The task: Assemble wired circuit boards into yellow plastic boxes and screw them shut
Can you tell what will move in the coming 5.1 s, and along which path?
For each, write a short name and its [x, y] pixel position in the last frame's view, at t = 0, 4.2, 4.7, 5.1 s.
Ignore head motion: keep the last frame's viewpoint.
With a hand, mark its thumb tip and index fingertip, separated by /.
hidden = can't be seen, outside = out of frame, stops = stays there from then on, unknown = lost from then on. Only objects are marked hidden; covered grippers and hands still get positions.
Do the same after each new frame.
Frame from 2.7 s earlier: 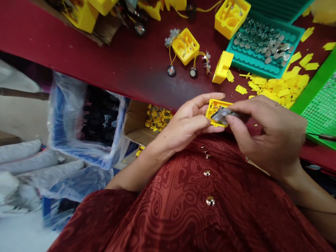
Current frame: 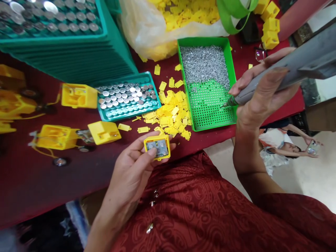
yellow plastic box: [158, 148] [143, 149] [104, 169] [107, 166]
small grey circuit board: [158, 148] [143, 149] hidden hidden
grey electric screwdriver: [291, 69] hidden [190, 165] [190, 165]
left hand: [165, 142]/[161, 138] [141, 151]/[142, 134] [92, 171]/[114, 152] [104, 163]/[116, 155]

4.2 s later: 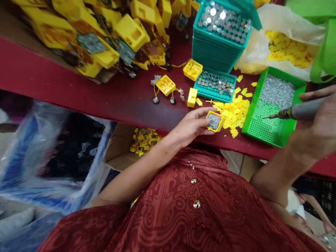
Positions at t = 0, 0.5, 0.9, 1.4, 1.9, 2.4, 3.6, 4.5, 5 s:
yellow plastic box: [214, 121] [190, 118] [190, 118] [188, 116] [188, 117] [191, 117] [195, 116] [193, 120] [186, 117]
left hand: [215, 121]/[218, 112] [194, 113]/[195, 112] [194, 114]/[196, 115] [190, 112]/[192, 111] [191, 116]/[191, 107] [196, 119]/[194, 109] [198, 118]/[197, 109] [193, 115]/[195, 110] [189, 113]/[188, 108]

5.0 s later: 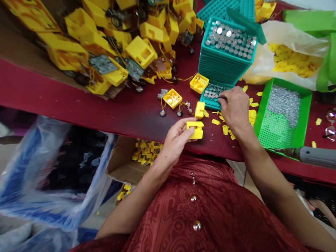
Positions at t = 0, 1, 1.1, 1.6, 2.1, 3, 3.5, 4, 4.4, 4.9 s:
yellow plastic box: [195, 130] [202, 127] [202, 127] [206, 131] [210, 135] [210, 138] [208, 137] [210, 139] [212, 136] [215, 137]
left hand: [198, 126]/[196, 120] [206, 131]/[202, 118] [205, 132]/[203, 119] [208, 136]/[207, 123] [216, 142]/[213, 128] [214, 138]/[211, 126] [214, 135]/[212, 127] [215, 137]/[213, 129] [219, 142]/[212, 127] [224, 145]/[216, 128]
right hand: [218, 99]/[217, 100] [207, 127]/[206, 130] [207, 128]/[207, 131] [209, 131]/[211, 134] [203, 134]/[217, 129] [219, 137]/[212, 140] [224, 132]/[220, 132] [217, 134]/[215, 135] [214, 142]/[216, 138] [215, 137]/[216, 129]

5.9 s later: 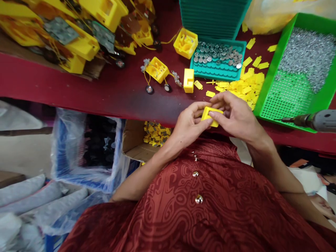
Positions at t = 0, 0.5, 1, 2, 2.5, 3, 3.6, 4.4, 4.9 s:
yellow plastic box: [212, 116] [212, 118] [207, 113] [208, 108] [212, 107] [214, 110] [206, 111] [202, 116] [197, 99]
silver button batteries: hidden hidden hidden [205, 105] hidden hidden [203, 108] [199, 101] [196, 97]
left hand: [224, 121]/[211, 106] [223, 124]/[213, 108] [211, 109]/[206, 103] [210, 109]/[206, 96] [213, 110]/[208, 96] [219, 114]/[213, 102] [214, 112]/[207, 106] [208, 121]/[210, 106] [202, 105]/[199, 90]
right hand: [209, 113]/[209, 104] [211, 111]/[212, 104] [220, 109]/[216, 110] [205, 116]/[207, 108] [210, 113]/[209, 110] [207, 116]/[209, 109] [213, 107]/[208, 101] [202, 110]/[203, 111] [207, 101]/[209, 96]

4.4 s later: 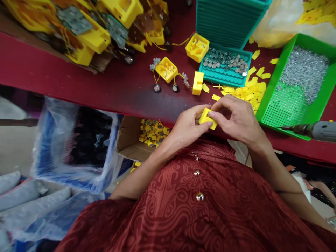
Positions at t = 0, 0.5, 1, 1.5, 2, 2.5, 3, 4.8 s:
yellow plastic box: [208, 118] [205, 102] [208, 96] [205, 88] [206, 87] [201, 87] [194, 88] [201, 104]
silver button batteries: [206, 103] [203, 100] [210, 98] [217, 97] hidden hidden hidden hidden
left hand: [213, 123]/[215, 109] [209, 108]/[207, 93] [205, 100]/[210, 84] [202, 94]/[204, 76] [201, 93]/[207, 79] [199, 93]/[202, 77] [196, 94]/[195, 74] [201, 85]/[211, 99]
right hand: [209, 112]/[209, 114] [216, 104]/[216, 99] [206, 97]/[203, 92] [210, 88]/[205, 91] [205, 92]/[204, 92] [197, 91]/[200, 92] [208, 95]/[202, 87] unknown

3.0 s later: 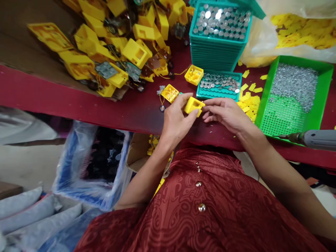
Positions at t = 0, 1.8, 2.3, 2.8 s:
yellow plastic box: [194, 106] [200, 120] [202, 125] [215, 129]
small grey circuit board: hidden [200, 120] [207, 124] [215, 129]
grey electric screwdriver: [318, 139] [318, 139] outside outside
left hand: [196, 111]/[194, 95] [198, 105]/[209, 115] [212, 128]/[210, 114] [217, 124]/[222, 124]

